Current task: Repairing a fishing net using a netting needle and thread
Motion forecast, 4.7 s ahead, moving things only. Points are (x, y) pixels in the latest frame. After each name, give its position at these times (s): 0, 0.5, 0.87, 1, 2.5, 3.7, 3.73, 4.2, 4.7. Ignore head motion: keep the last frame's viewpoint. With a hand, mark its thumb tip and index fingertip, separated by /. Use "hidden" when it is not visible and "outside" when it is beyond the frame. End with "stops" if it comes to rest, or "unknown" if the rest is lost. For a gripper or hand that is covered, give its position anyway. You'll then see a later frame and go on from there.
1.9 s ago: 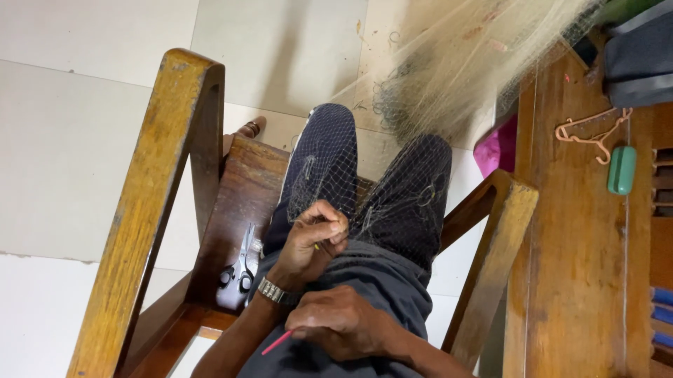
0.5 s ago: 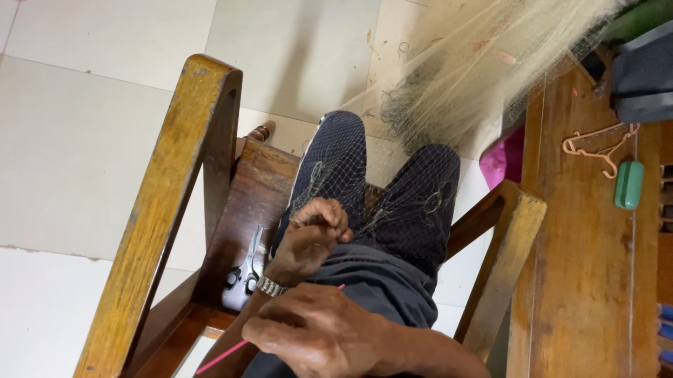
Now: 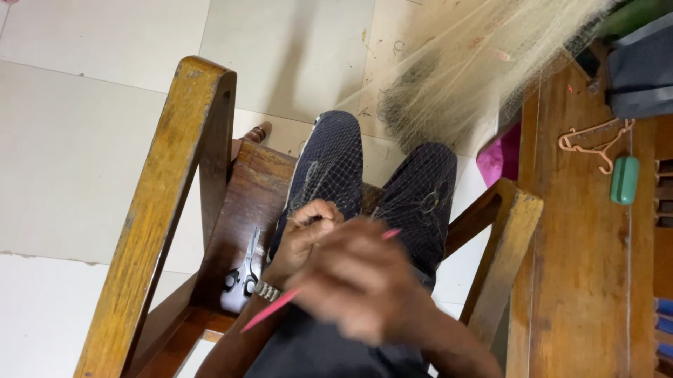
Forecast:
pink netting needle: (316, 281) (373, 217) (370, 215) (362, 219) (304, 325) (309, 331) (315, 330) (387, 270) (398, 240)
fine mesh fishing net: (415, 128) (418, 131) (418, 131) (419, 130) (410, 133) (391, 133) (391, 134) (401, 137) (406, 137)
left hand: (331, 224)/(331, 228) (339, 226)/(336, 223) (338, 221)/(335, 220) (339, 220)/(337, 219) (344, 221)/(336, 222) (337, 223)/(324, 209) (336, 222)/(324, 210) (340, 221)/(326, 213) (342, 213)/(327, 211)
right hand: (317, 287)/(296, 273) (384, 217)/(374, 211) (381, 214)/(372, 210) (376, 216)/(366, 213) (313, 325)/(292, 330) (322, 325)/(314, 321) (329, 326)/(321, 320) (389, 277)/(382, 278) (401, 249)/(394, 245)

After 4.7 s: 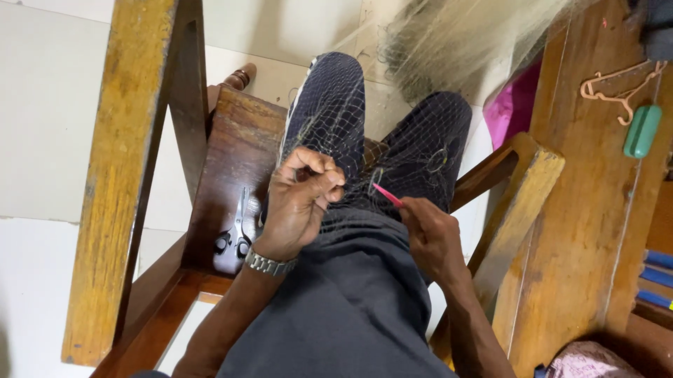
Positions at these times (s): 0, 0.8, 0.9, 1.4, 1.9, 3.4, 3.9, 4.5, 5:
pink netting needle: (400, 204) (439, 163) (398, 184) (392, 196) (387, 195) (404, 208) (417, 209) outside (376, 211)
fine mesh fishing net: (416, 82) (416, 71) (417, 72) (422, 73) (430, 75) (461, 81) (456, 80) (443, 77) (422, 72)
left hand: (337, 176)/(319, 173) (351, 172)/(332, 170) (338, 163)/(318, 161) (327, 141)/(306, 141) (335, 138)/(314, 139) (368, 155)/(346, 163) (364, 161)/(343, 163) (345, 169)/(334, 164) (341, 185)/(336, 171)
right hand: (403, 214)/(396, 209) (429, 172)/(422, 178) (400, 189)/(397, 186) (394, 203)/(384, 195) (386, 201)/(385, 197) (402, 214)/(401, 207) (407, 212)/(418, 229) (620, 233)/(600, 205) (368, 217)/(370, 188)

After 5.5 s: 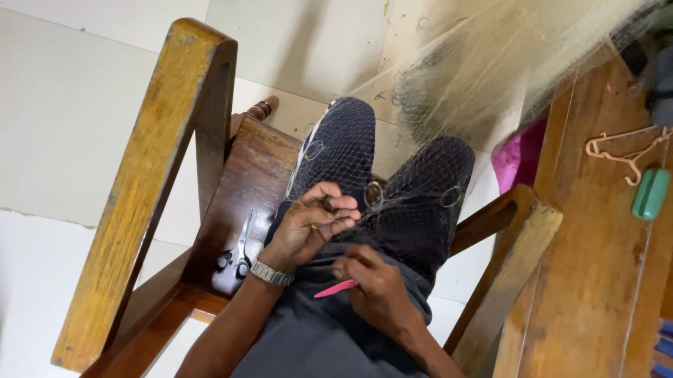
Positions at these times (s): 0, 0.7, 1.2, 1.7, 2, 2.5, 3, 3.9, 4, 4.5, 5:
pink netting needle: (350, 285) (385, 257) (344, 254) (337, 274) (338, 266) (335, 269) (326, 271) (343, 275) (351, 287) (162, 339) (116, 351)
fine mesh fishing net: (426, 122) (417, 111) (422, 118) (426, 120) (425, 119) (419, 125) (424, 122) (424, 121) (422, 120) (420, 125) (416, 123)
left hand: (335, 217)/(338, 194) (313, 197)/(320, 166) (309, 190)/(342, 183) (342, 207)/(362, 212) (327, 210)/(351, 195) (295, 227)/(319, 261) (344, 198)/(353, 207) (326, 189)/(334, 195) (327, 191)/(333, 196) (333, 203)/(339, 213) (346, 220)/(323, 225)
right hand: (351, 270)/(341, 269) (361, 239)/(359, 221) (335, 233)/(333, 229) (344, 248)/(332, 245) (343, 243)/(332, 241) (342, 245)/(328, 234) (346, 250)/(327, 244) (345, 264)/(342, 237) (347, 294)/(346, 252) (177, 343)/(163, 313) (137, 351)/(111, 335)

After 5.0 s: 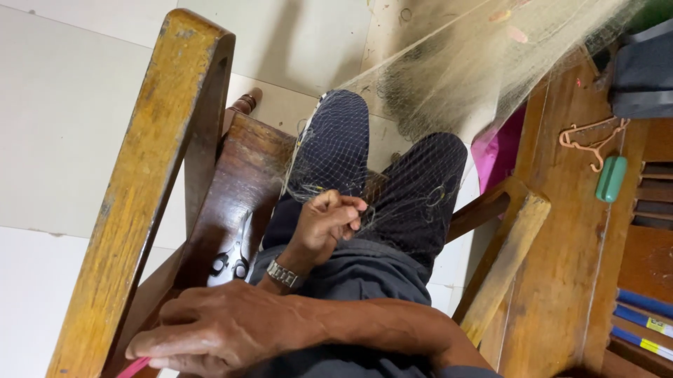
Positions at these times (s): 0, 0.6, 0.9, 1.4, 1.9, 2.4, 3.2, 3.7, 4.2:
pink netting needle: (139, 365) (125, 373) (117, 369) (336, 232) (379, 215) (345, 202) outside (91, 299) (85, 188)
fine mesh fishing net: (423, 116) (427, 120) (423, 119) (421, 120) (426, 118) (433, 121) (439, 127) (438, 123) (428, 116)
left hand: (354, 214)/(330, 219) (349, 211)/(324, 217) (347, 216)/(330, 217) (345, 209)/(318, 212) (349, 213)/(322, 215) (348, 216)/(336, 206) (340, 226)/(330, 221) (355, 237)/(332, 229) (348, 227)/(326, 227)
right hand: (162, 364)/(130, 349) (152, 369)/(121, 351) (150, 362)/(123, 346) (269, 226)/(252, 213) (396, 228)/(391, 218) (354, 207)/(348, 199) (206, 346)/(183, 358) (132, 292)/(124, 261) (123, 187)/(115, 170)

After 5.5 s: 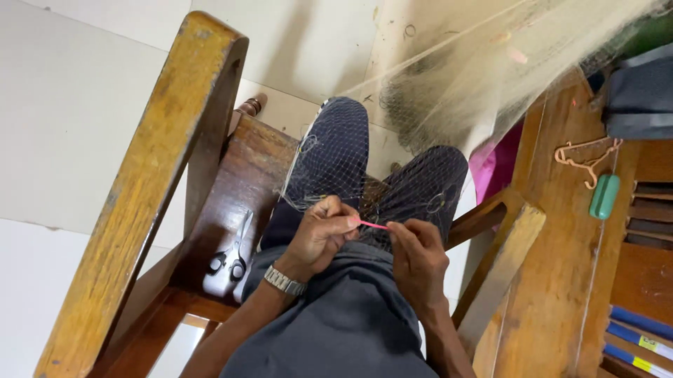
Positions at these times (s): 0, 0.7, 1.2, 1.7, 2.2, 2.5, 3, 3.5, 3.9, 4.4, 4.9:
pink netting needle: (381, 227) (375, 208) (380, 194) (316, 200) (383, 226) (384, 226) (356, 217) (278, 318) outside outside outside
fine mesh fishing net: (424, 126) (424, 126) (424, 128) (426, 128) (420, 127) (424, 128) (428, 129) (431, 127) (436, 134) (443, 138) (441, 138)
left hand: (356, 221)/(329, 220) (362, 223)/(331, 223) (357, 221)/(328, 222) (355, 218)/(327, 221) (352, 219)/(327, 223) (353, 221)/(325, 224) (364, 228)/(333, 230) (364, 230)/(336, 230) (363, 228)/(333, 229) (362, 226)/(339, 234) (355, 227)/(336, 235)
right hand: (393, 229)/(389, 220) (369, 208)/(376, 218) (385, 203)/(384, 194) (355, 193)/(339, 184) (400, 233)/(395, 224) (403, 233)/(397, 224) (377, 234)/(375, 213) (297, 296)/(304, 293) outside outside outside

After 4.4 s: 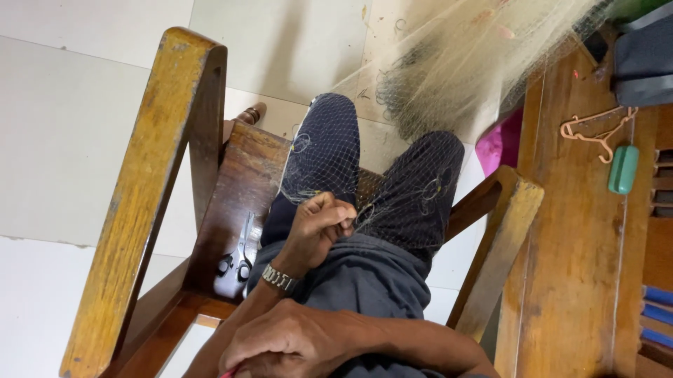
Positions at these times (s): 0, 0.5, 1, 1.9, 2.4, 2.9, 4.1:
pink netting needle: (226, 375) (206, 375) (153, 362) (86, 218) (65, 222) (361, 191) (370, 204)
left hand: (346, 212)/(325, 222) (340, 214)/(323, 223) (336, 218)/(316, 219) (338, 216)/(313, 220) (332, 203)/(309, 218) (340, 202)/(316, 212) (343, 205)/(317, 214)
right hand: outside/(223, 373) outside (173, 366)/(153, 350) (138, 227)/(120, 218) (106, 233)/(84, 220) (375, 188)/(368, 184) (385, 206)/(380, 200)

